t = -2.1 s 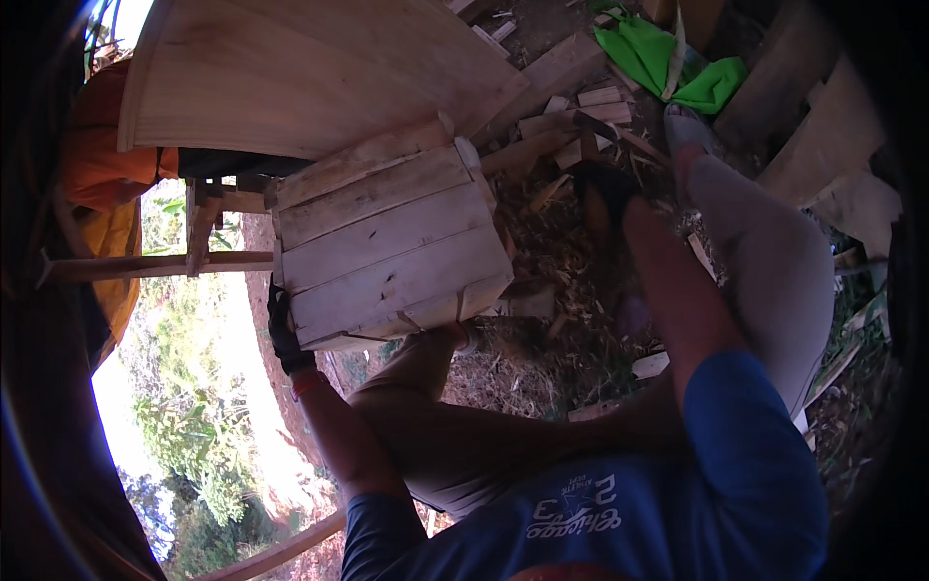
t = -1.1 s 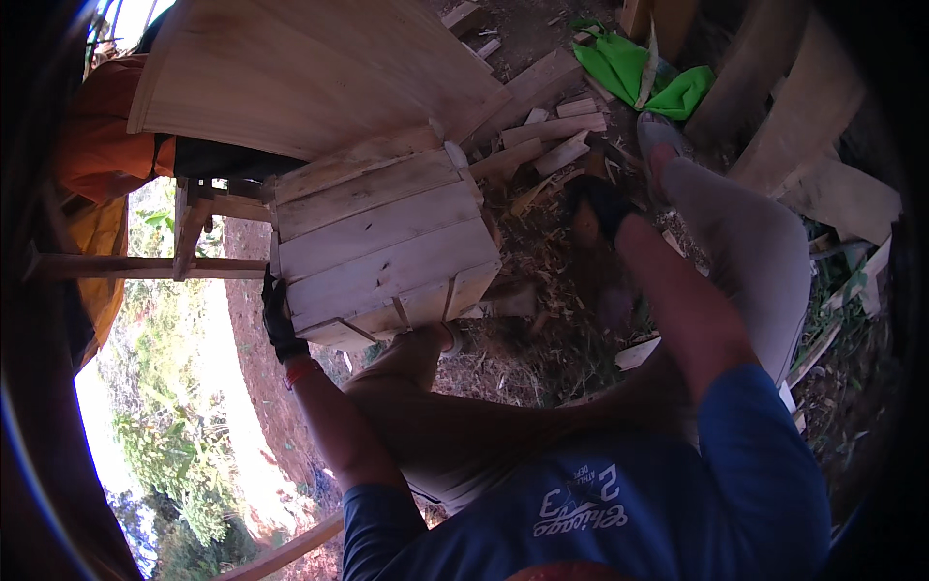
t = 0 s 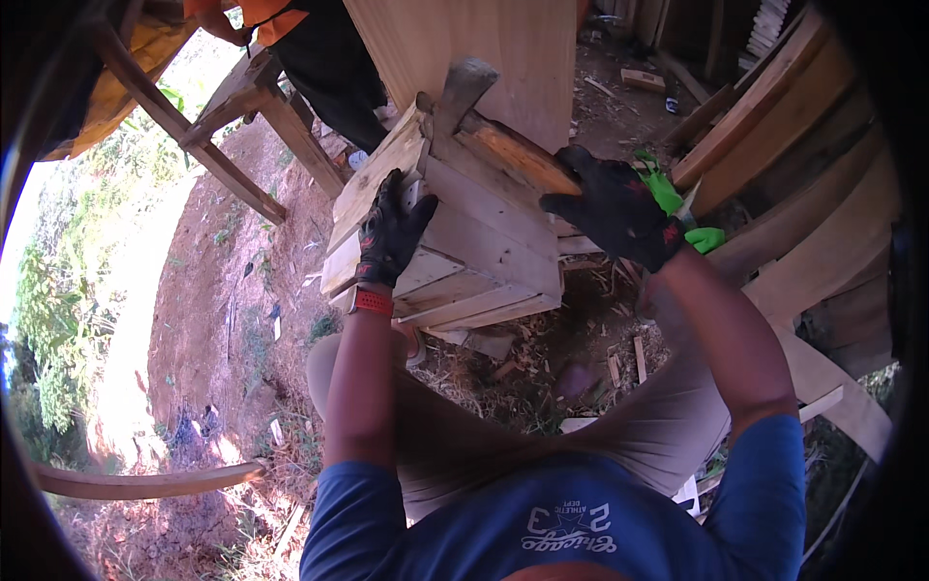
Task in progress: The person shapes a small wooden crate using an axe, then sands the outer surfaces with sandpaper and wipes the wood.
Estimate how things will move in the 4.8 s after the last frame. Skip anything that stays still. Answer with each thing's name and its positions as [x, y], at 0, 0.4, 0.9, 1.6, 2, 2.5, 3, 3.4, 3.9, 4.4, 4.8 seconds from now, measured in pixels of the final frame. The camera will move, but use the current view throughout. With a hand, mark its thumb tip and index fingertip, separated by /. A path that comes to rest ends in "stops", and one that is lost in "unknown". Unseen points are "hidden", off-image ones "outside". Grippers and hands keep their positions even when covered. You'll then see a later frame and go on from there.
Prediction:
small slatted wooden crate: [450, 232] [451, 227] [454, 223] [453, 217] [446, 216] [445, 219] [449, 224] [470, 221] [507, 230] stops
wooden-handled axe: [515, 148] [442, 148] [472, 133] [450, 70] [459, 91] [535, 215] [535, 288] [586, 315] [681, 269] [629, 290] [623, 291]
left hand: [433, 199]/[390, 175] [456, 206]/[397, 219] [463, 204]/[412, 224] [478, 213]/[428, 228] [467, 206]/[419, 227] [454, 204]/[405, 225] [403, 208]/[386, 188] [450, 211]/[421, 195] [507, 232]/[470, 209] stops
right hand: [553, 189]/[566, 162] [466, 146]/[479, 109] [501, 131]/[515, 101] [480, 92]/[509, 78] [480, 92]/[485, 70] [546, 253]/[560, 245] [542, 332]/[555, 323] [574, 355]/[589, 348] [656, 334]/[689, 295] [629, 356]/[656, 305] [627, 348]/[646, 301]

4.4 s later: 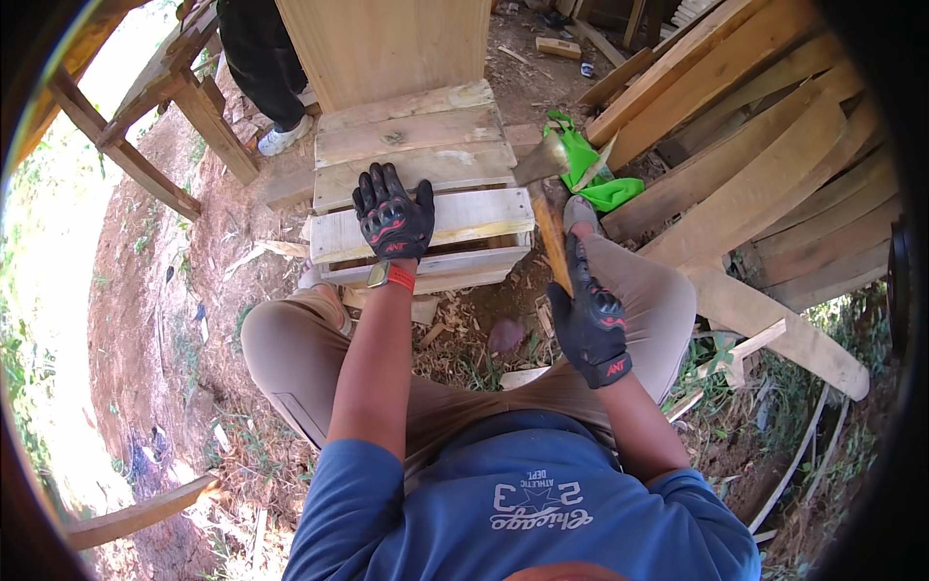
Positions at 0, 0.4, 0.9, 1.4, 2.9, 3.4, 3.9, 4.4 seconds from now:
wooden-handled axe: [552, 225] [545, 229] [558, 233] [715, 216] hidden hidden hidden hidden
piece of purple-gray sandpaper: [505, 337] [505, 337] [505, 337] [505, 337] [502, 330] [529, 276] [568, 191] [527, 194]
left hand: [424, 184]/[385, 166] [422, 179]/[385, 161] [417, 179]/[379, 160] [412, 180]/[375, 162] [356, 201]/[320, 196] [342, 217]/[313, 220] [361, 225]/[323, 212] [393, 194]/[361, 172]
right hand: [560, 291]/[581, 237] [556, 286]/[570, 237] [566, 294]/[584, 245] [701, 283]/[740, 240] [511, 333]/[519, 324] [496, 342]/[497, 339] [555, 208]/[558, 201] [520, 199]/[526, 185]

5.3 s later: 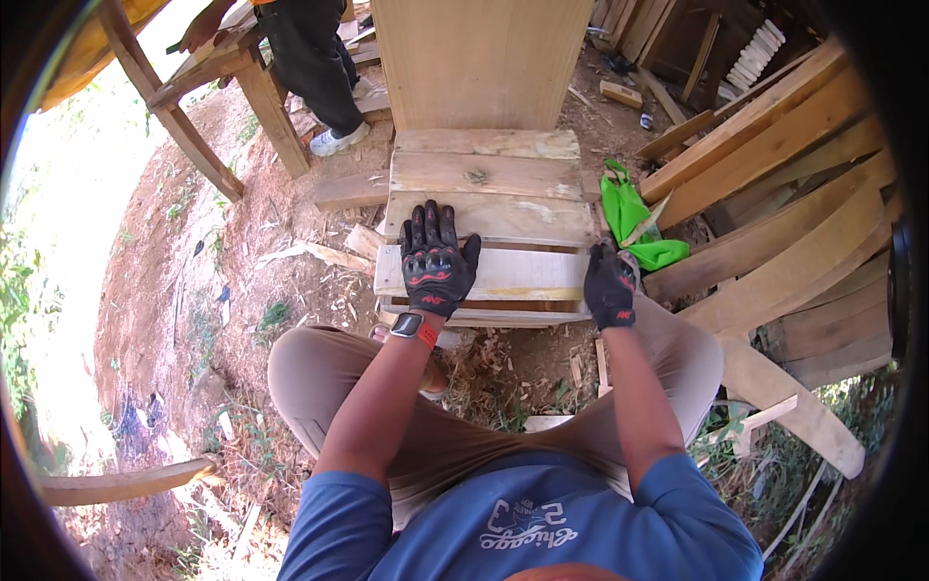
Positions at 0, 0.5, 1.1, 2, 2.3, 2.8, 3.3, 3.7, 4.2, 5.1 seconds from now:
small slatted wooden crate: [489, 225] [496, 223] [483, 236] [506, 236] [534, 234] [543, 235] [562, 246] [571, 245] [564, 241] [560, 247]
piece of purple-gray sandpaper: [604, 241] [609, 242] [614, 241] [622, 238] [659, 249] [679, 260] [685, 272] [684, 270] [683, 267] [685, 275]
left hand: [473, 236]/[445, 207] [478, 237]/[450, 205] [437, 221]/[408, 200] [411, 215]/[435, 222] [512, 205]/[483, 202] [554, 219]/[534, 203] [312, 145]/[348, 128] [312, 136]/[346, 123] [317, 145]/[348, 136] [446, 218]/[439, 235]
right hand: [593, 247]/[596, 250] [595, 251]/[592, 252] [587, 271]/[588, 269] [636, 239]/[643, 241] [661, 257]/[662, 242] [674, 274]/[677, 247] [675, 279]/[686, 256] [681, 282]/[693, 263] [675, 275]/[687, 260] [678, 271]/[690, 281]

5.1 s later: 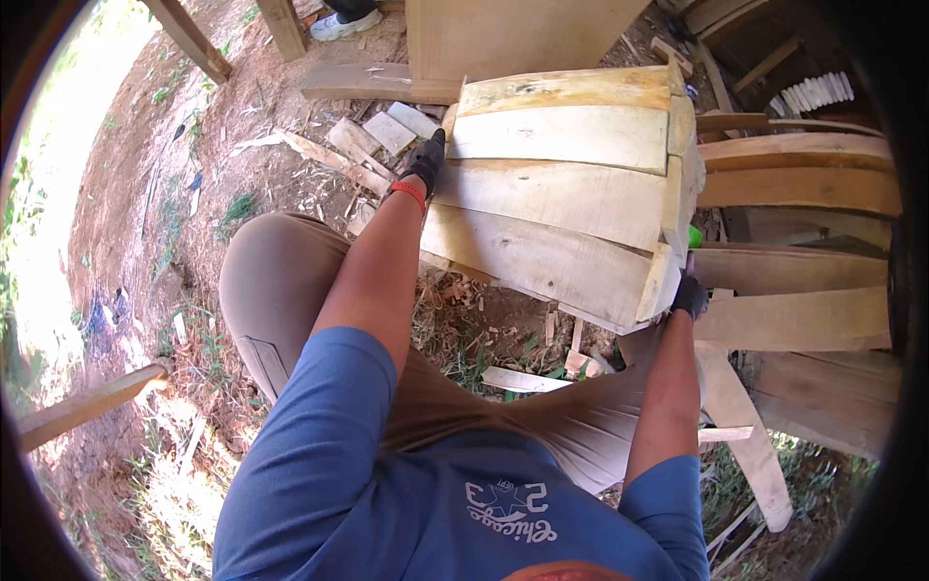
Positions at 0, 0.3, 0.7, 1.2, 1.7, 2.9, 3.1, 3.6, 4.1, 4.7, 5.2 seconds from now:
small slatted wooden crate: [563, 192] [560, 191] [535, 187] [443, 168] [508, 181] [523, 209] [522, 212] [531, 212] [525, 202] [526, 206] [522, 196]
piece of purple-gray sandpaper: [690, 266] [681, 258] [655, 241] [652, 218] [647, 192] [630, 152] [615, 149] [523, 117] [601, 141] [570, 133] [536, 119]
left hand: [438, 129]/[427, 147] [436, 128]/[424, 148] [404, 124]/[390, 152] [310, 132]/[298, 162] [379, 112]/[372, 139] [456, 236]/[421, 218] [456, 234]/[414, 213] [461, 236]/[414, 216] [461, 236]/[416, 207] [460, 240]/[399, 191] [459, 233]/[411, 194]
right hand: [683, 258]/[690, 271] [672, 271]/[678, 273] [651, 257]/[653, 260] [553, 241]/[557, 228] [645, 201]/[646, 202] [631, 169]/[624, 152] [600, 160]/[600, 149] [519, 147]/[517, 129] [587, 144]/[588, 148] [578, 150]/[569, 138] [530, 127]/[532, 128]

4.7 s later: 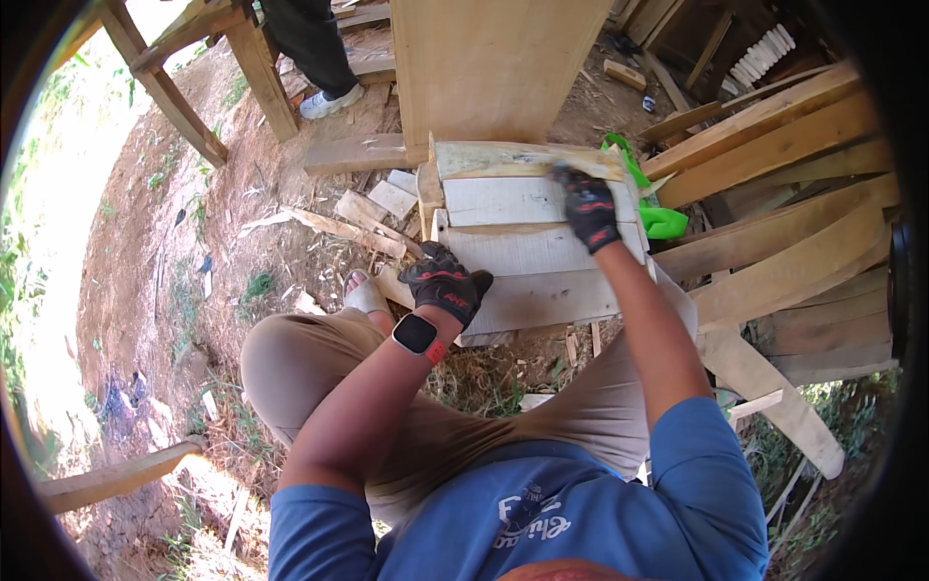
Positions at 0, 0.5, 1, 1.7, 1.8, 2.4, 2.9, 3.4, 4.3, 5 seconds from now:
piece of purple-gray sandpaper: [560, 171] [530, 165] [527, 173] [524, 170] [524, 169] [562, 170] [521, 163] [503, 174] [443, 174] [514, 169]
left hand: [487, 278]/[428, 243] [485, 273]/[437, 246] [486, 272]/[442, 250] [484, 275]/[439, 251] [484, 275]/[439, 252] [484, 278]/[439, 253] [485, 274]/[446, 254] [490, 276]/[450, 252] [487, 272]/[451, 254] [488, 273]/[445, 251]
right hand: [570, 184]/[560, 176] [527, 173]/[529, 174] [532, 189]/[526, 169] [528, 185]/[519, 171] [528, 185]/[520, 171] [566, 179]/[552, 175] [524, 182]/[517, 173] [516, 188]/[502, 176] [447, 187]/[441, 181] [512, 182]/[514, 177]

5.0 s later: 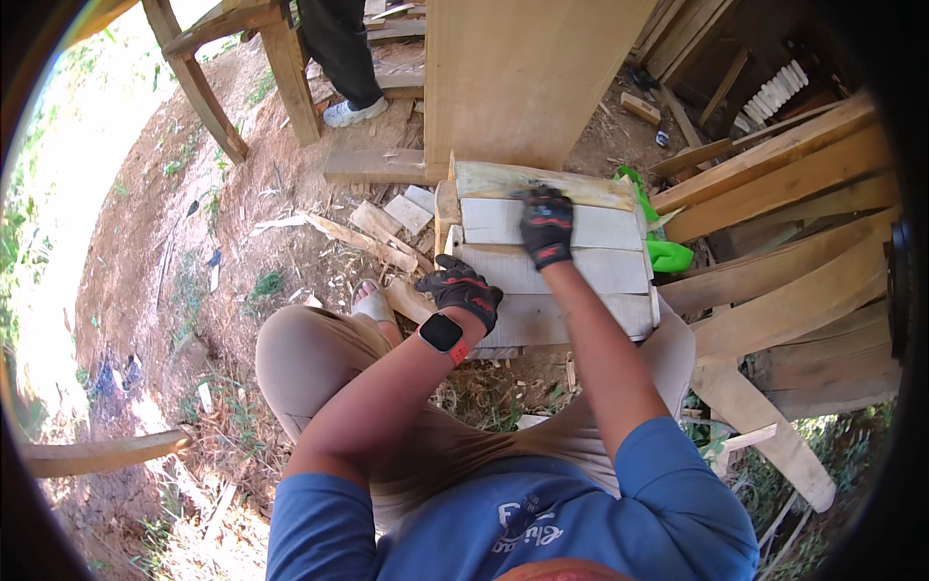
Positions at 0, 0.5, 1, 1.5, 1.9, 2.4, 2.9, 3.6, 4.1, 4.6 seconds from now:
piece of purple-gray sandpaper: [530, 193] [559, 199] [510, 186] [589, 201] [573, 199] [470, 157] [471, 168] [673, 241] [637, 215] [639, 220]
right hand: [527, 205]/[528, 202] [564, 216]/[552, 204] [499, 196]/[501, 196] [596, 206]/[589, 202] [567, 200]/[569, 202] [476, 161]/[462, 159] [478, 181]/[463, 167] [670, 242]/[672, 229] [638, 215]/[638, 220] [636, 222]/[639, 217]

